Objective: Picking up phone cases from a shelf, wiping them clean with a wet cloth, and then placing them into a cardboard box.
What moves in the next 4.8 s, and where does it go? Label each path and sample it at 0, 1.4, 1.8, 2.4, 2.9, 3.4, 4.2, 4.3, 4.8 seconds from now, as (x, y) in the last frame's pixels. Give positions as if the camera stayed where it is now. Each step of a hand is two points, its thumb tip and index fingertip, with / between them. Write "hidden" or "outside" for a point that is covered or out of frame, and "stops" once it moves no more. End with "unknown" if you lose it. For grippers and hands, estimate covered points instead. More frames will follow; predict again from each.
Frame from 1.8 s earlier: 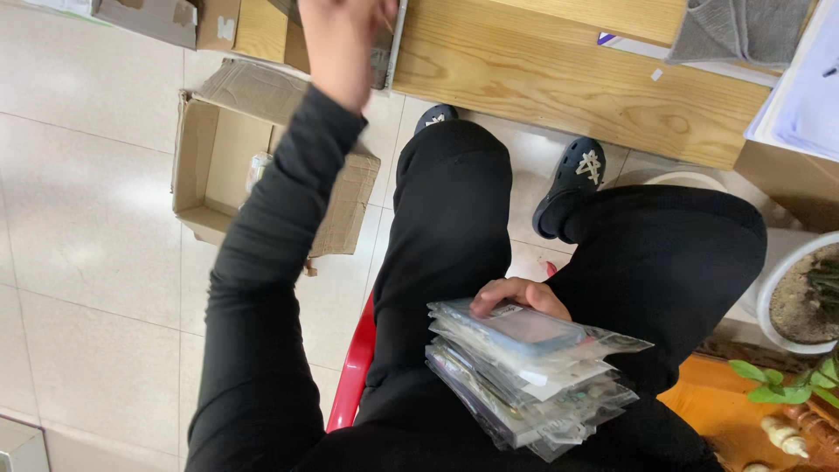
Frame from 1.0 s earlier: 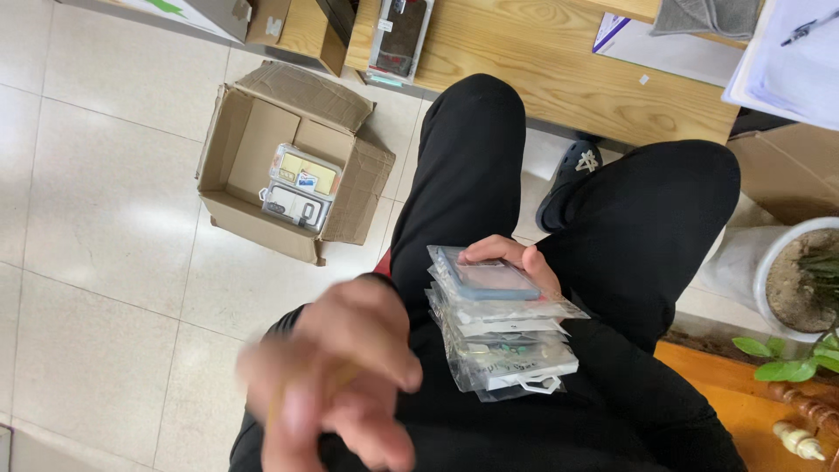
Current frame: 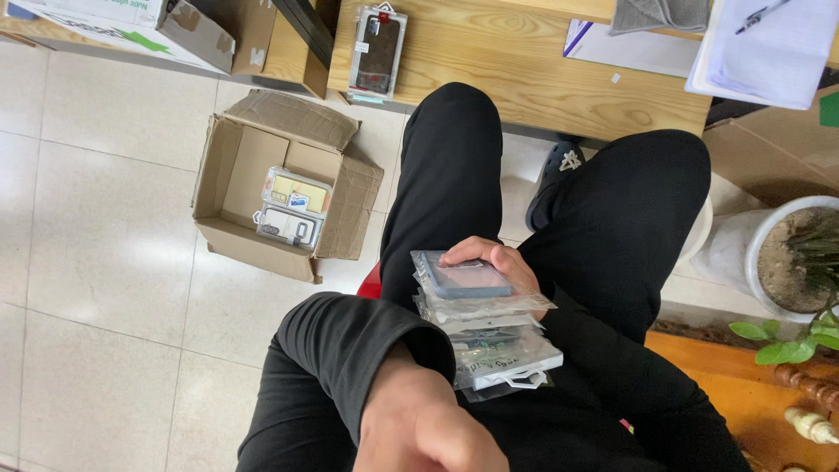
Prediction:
stack of packaged phone cases: (482, 321) (473, 313) (461, 315) (463, 313) (452, 267) (438, 261) (418, 125) (428, 97) (507, 72)
yellow rubber band: hidden (453, 251) (491, 385) hidden hidden hidden (450, 190) (457, 158) (497, 92)
right hand: (498, 251)/(446, 269) (493, 253)/(534, 275) (606, 349)/(536, 331) (499, 375)/(528, 334) (495, 313)/(534, 314) (474, 313)/(488, 283) (440, 198)/(482, 97) (456, 171)/(502, 65) (544, 121)/(553, 62)

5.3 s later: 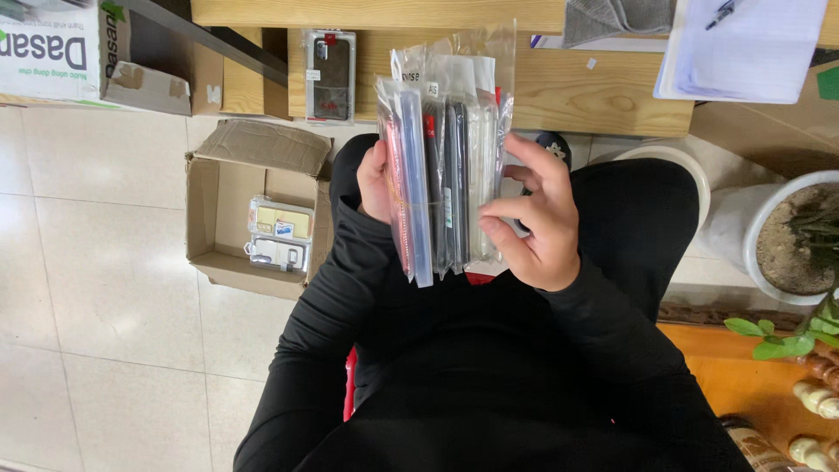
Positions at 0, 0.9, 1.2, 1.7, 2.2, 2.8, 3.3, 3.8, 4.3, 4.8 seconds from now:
stack of packaged phone cases: (446, 170) (450, 181) (450, 180) (451, 182) (459, 184) (451, 122) outside outside outside outside
yellow rubber band: (433, 205) (427, 221) (426, 221) (427, 224) (430, 228) (452, 127) outside outside outside outside
clear ballpoint pen: (722, 13) (722, 13) (722, 13) (722, 13) (722, 13) (722, 13) (722, 13) (722, 13) outside (704, 36)
left hand: (387, 148)/(420, 141) (382, 160)/(412, 161) (383, 158)/(418, 158) (381, 159)/(418, 160) (393, 164)/(432, 167) (438, 106)/(455, 100) outside outside outside (451, 58)/outside
right hand: (485, 224)/(487, 219) (459, 270)/(455, 214) (458, 271)/(455, 215) (457, 272)/(456, 217) (455, 298)/(443, 238) (538, 210)/(527, 157) (550, 135)/(537, 130) (703, 56)/(730, 16) (720, 36)/(708, 20) (705, 60)/(703, 47)

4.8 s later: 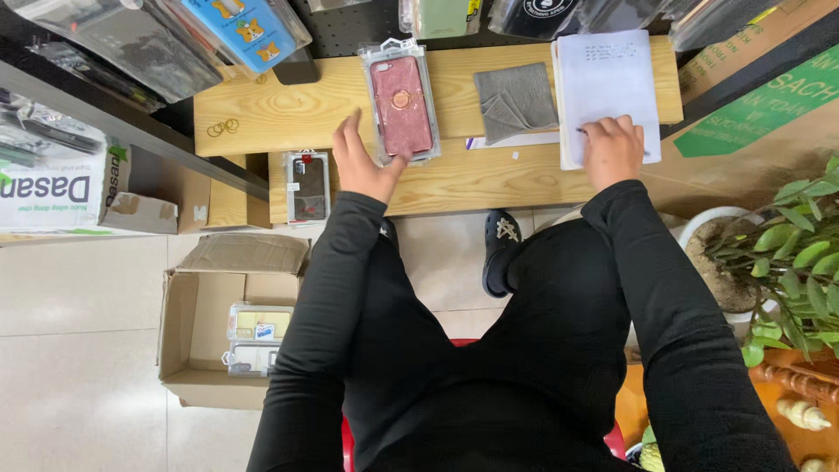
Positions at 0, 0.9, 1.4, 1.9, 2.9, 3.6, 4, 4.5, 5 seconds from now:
white lined notebook: (606, 96) (619, 105) (609, 116) (572, 193) outside outside outside outside outside
clear ballpoint pen: (586, 130) (612, 201) (620, 226) (633, 306) outside outside outside outside outside
left hand: (409, 159)/(360, 117) (461, 222)/(457, 206) (609, 314)/(602, 288) (493, 330)/(487, 292) outside outside outside outside outside
right hand: (588, 143)/(584, 135) (626, 161)/(628, 161) (624, 189)/(631, 199) (623, 273)/(625, 273) outside outside outside outside outside

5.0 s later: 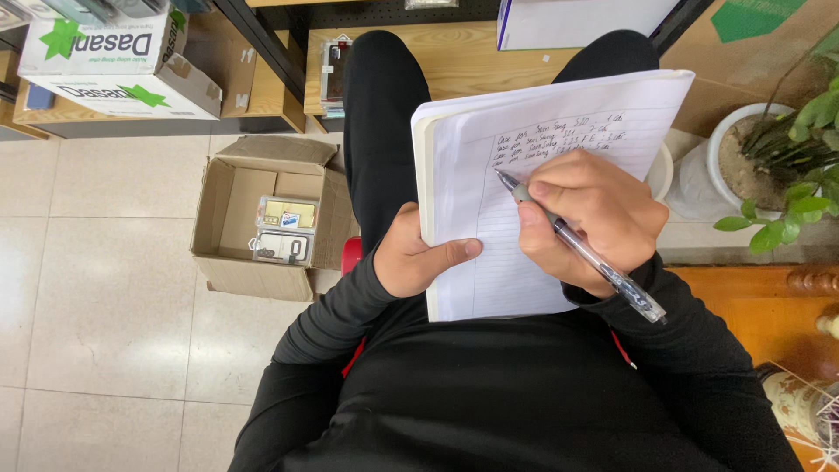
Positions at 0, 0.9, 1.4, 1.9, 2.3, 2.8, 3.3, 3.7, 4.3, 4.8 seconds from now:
clear ballpoint pen: (579, 245) (587, 256) (589, 261) (610, 258) (604, 259) (604, 259) (605, 259) (625, 255) (616, 254) (618, 256)
right hand: (521, 205)/(533, 205) (531, 206)/(538, 211) (535, 211)/(545, 216) (549, 207)/(559, 214) (548, 207)/(554, 216) (552, 206)/(558, 216) (555, 202)/(561, 215) (568, 200)/(574, 215) (560, 203)/(568, 213) (562, 204)/(570, 215)

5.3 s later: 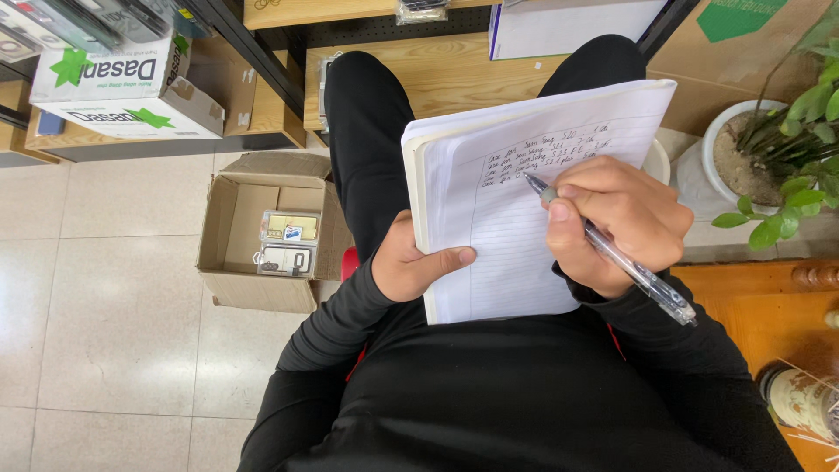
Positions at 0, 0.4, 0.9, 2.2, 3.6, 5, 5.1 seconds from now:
clear ballpoint pen: (611, 249) (609, 250) (608, 251) (631, 243) (632, 246) (625, 242) (625, 243)
right hand: (557, 203)/(565, 209) (556, 202)/(563, 209) (555, 202)/(567, 213) (577, 194)/(581, 206) (580, 195)/(586, 207) (566, 197)/(578, 200) (565, 199)/(577, 201)

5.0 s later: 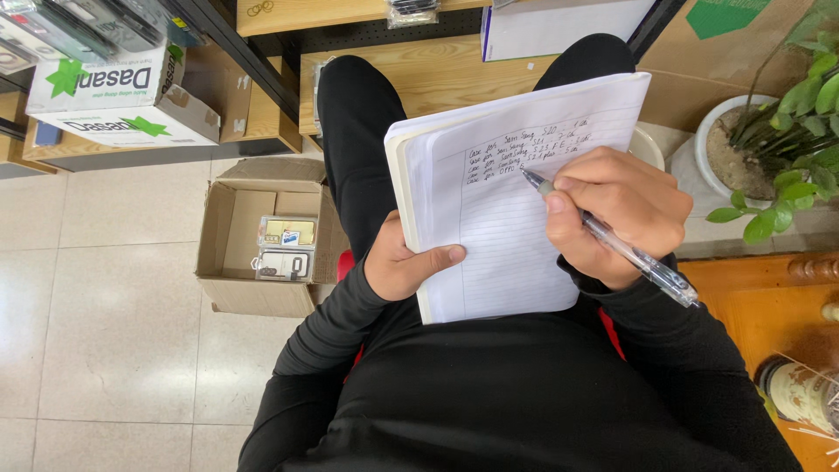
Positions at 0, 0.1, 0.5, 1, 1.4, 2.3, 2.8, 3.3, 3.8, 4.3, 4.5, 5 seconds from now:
clear ballpoint pen: (610, 237) (609, 238) (605, 236) (608, 241) (606, 243) (616, 241) (625, 240) (636, 240) (627, 241) (626, 239) (628, 238) (633, 233)
left hand: (463, 255)/(442, 257) (463, 255)/(440, 258) (462, 256)/(440, 258) (464, 255)/(437, 260) (462, 258)/(445, 258) (462, 258)/(447, 256) (463, 256)/(455, 250) (464, 256)/(452, 254) (464, 257)/(452, 254) (464, 256)/(466, 234) (463, 256)/(456, 245) (465, 254)/(437, 257)
right hand: (550, 195)/(562, 197) (550, 196)/(562, 198) (552, 192)/(563, 196) (553, 194)/(566, 204) (548, 199)/(559, 203) (561, 193)/(571, 201) (572, 187)/(580, 201) (583, 185)/(590, 204) (577, 189)/(587, 204) (575, 187)/(588, 206) (579, 183)/(593, 205) (589, 180)/(596, 198)

